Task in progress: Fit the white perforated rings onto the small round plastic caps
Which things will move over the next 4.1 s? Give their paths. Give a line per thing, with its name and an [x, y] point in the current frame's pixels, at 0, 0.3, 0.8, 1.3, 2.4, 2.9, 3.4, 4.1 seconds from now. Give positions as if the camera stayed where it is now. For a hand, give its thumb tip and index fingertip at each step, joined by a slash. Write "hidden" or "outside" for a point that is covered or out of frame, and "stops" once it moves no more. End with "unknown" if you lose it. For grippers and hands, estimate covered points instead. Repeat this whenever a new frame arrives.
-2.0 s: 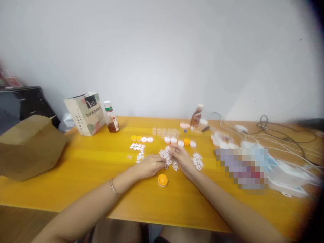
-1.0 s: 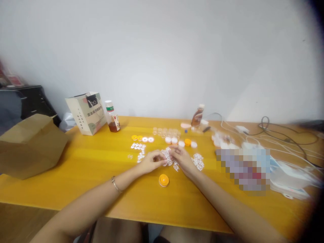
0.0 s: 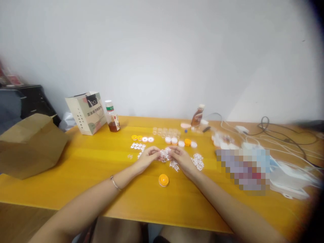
right hand: [168, 152]/[169, 148] [165, 154]/[165, 153] [165, 155]/[163, 154] [164, 156]/[164, 153] [163, 158]/[162, 156] stops

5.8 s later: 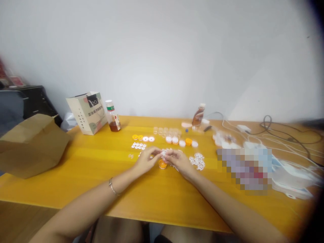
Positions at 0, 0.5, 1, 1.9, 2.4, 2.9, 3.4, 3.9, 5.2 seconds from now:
orange and white round cap: [163, 163] [163, 163] [162, 165] [163, 164] [164, 159] stops
clear plastic cover: [155, 131] [155, 131] [155, 131] [155, 131] [155, 131] [156, 130] [157, 133] [160, 146] [159, 153]
left hand: [162, 154]/[162, 152] [163, 160]/[165, 156] [163, 161]/[165, 160] [164, 162]/[163, 162] [161, 152]/[161, 148] [156, 131]/[158, 126] [157, 132]/[157, 128] [159, 148]/[160, 141] [163, 156]/[162, 154]
right hand: [165, 155]/[166, 155] [165, 167]/[164, 155] [163, 168]/[163, 163] [162, 169]/[162, 163] [162, 161]/[162, 156] [164, 159]/[165, 153] [164, 157]/[165, 152] [162, 161]/[163, 156] [163, 160]/[160, 154]

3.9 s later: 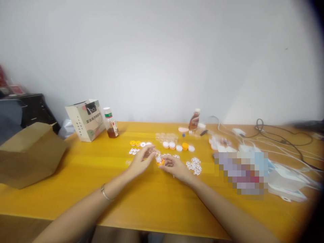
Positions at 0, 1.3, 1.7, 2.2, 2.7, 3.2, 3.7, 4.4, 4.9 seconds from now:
clear plastic cover: [155, 152] [155, 159] [155, 158] [156, 158] [154, 159] [153, 160] [153, 160] [155, 158] [157, 156]
left hand: [155, 153]/[156, 147] [159, 161]/[159, 159] [158, 160]/[158, 156] [156, 161]/[159, 152] [160, 161]/[155, 160] [156, 164]/[157, 161] [158, 160]/[154, 161] [158, 159]/[150, 165] [158, 161]/[160, 149]

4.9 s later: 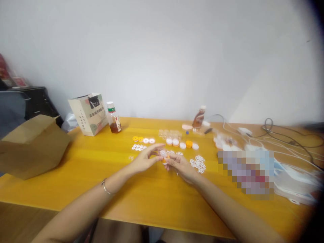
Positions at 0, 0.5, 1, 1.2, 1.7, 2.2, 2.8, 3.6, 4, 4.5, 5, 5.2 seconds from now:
orange and white round cap: [167, 159] [166, 159] [165, 161] [162, 164] [163, 165] [163, 163] [164, 161] [162, 163] [162, 162] [161, 166] [165, 160] [167, 155]
left hand: [163, 158]/[165, 146] [164, 155]/[163, 152] [166, 156]/[160, 152] [162, 155]/[166, 150] [161, 155]/[170, 151] [165, 157]/[163, 152] [158, 147]/[162, 140] [161, 153]/[163, 149] [162, 154]/[164, 148] [161, 156]/[168, 149] [165, 157]/[168, 155] [166, 156]/[167, 154]
right hand: [166, 159]/[163, 162] [162, 161]/[160, 160] [161, 162]/[160, 159] [163, 162]/[161, 163] [167, 163]/[163, 164] [162, 165]/[161, 165] [164, 159]/[162, 162] [164, 161]/[162, 164] [165, 161]/[162, 164] [165, 163]/[163, 166] [169, 156]/[161, 160] [169, 155]/[162, 154]

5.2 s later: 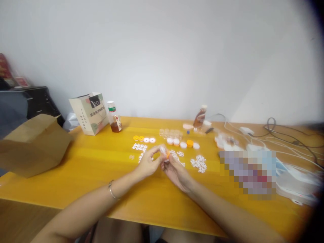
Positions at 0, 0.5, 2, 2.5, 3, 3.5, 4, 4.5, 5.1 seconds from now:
orange and white round cap: [167, 155] [168, 155] hidden hidden hidden hidden [214, 143] stops
left hand: [167, 155]/[167, 153] [168, 156]/[168, 154] [179, 215]/[192, 194] [178, 214]/[189, 194] [172, 186]/[182, 183] [128, 150]/[130, 146] [132, 148]/[133, 147] [134, 146]/[135, 146] [135, 146]/[136, 146]
right hand: [169, 154]/[163, 153] [172, 154]/[163, 158] [208, 142]/[212, 138] [214, 141]/[218, 135] [214, 140]/[217, 138] [206, 138]/[208, 136] [183, 145]/[182, 142] [169, 158]/[167, 157] [169, 159]/[167, 160]

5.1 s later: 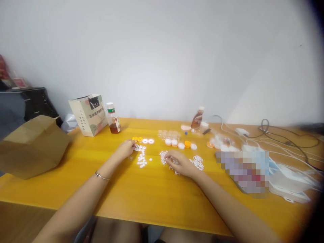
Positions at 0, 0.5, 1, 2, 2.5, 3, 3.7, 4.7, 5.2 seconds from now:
small white disc: [135, 146] [146, 156] [162, 168] [160, 170] [160, 170] [160, 170] [160, 170] [160, 170] hidden
orange plastic ring: [135, 138] [135, 138] [135, 138] [135, 139] [154, 151] [161, 169] stops
left hand: [134, 147]/[135, 147] [162, 171]/[161, 170] [163, 171]/[161, 171] [134, 141]/[135, 140] [149, 153]/[151, 153] [158, 171]/[161, 173] [128, 154]/[130, 155] [136, 158]/[138, 158] [156, 169]/[157, 169]
right hand: [167, 159]/[165, 160] [164, 176]/[172, 171] [165, 173]/[173, 169] [165, 170]/[174, 168] [166, 171]/[174, 168] [167, 171]/[175, 168] [167, 168]/[175, 168] [165, 168]/[169, 166] [162, 174]/[160, 166]

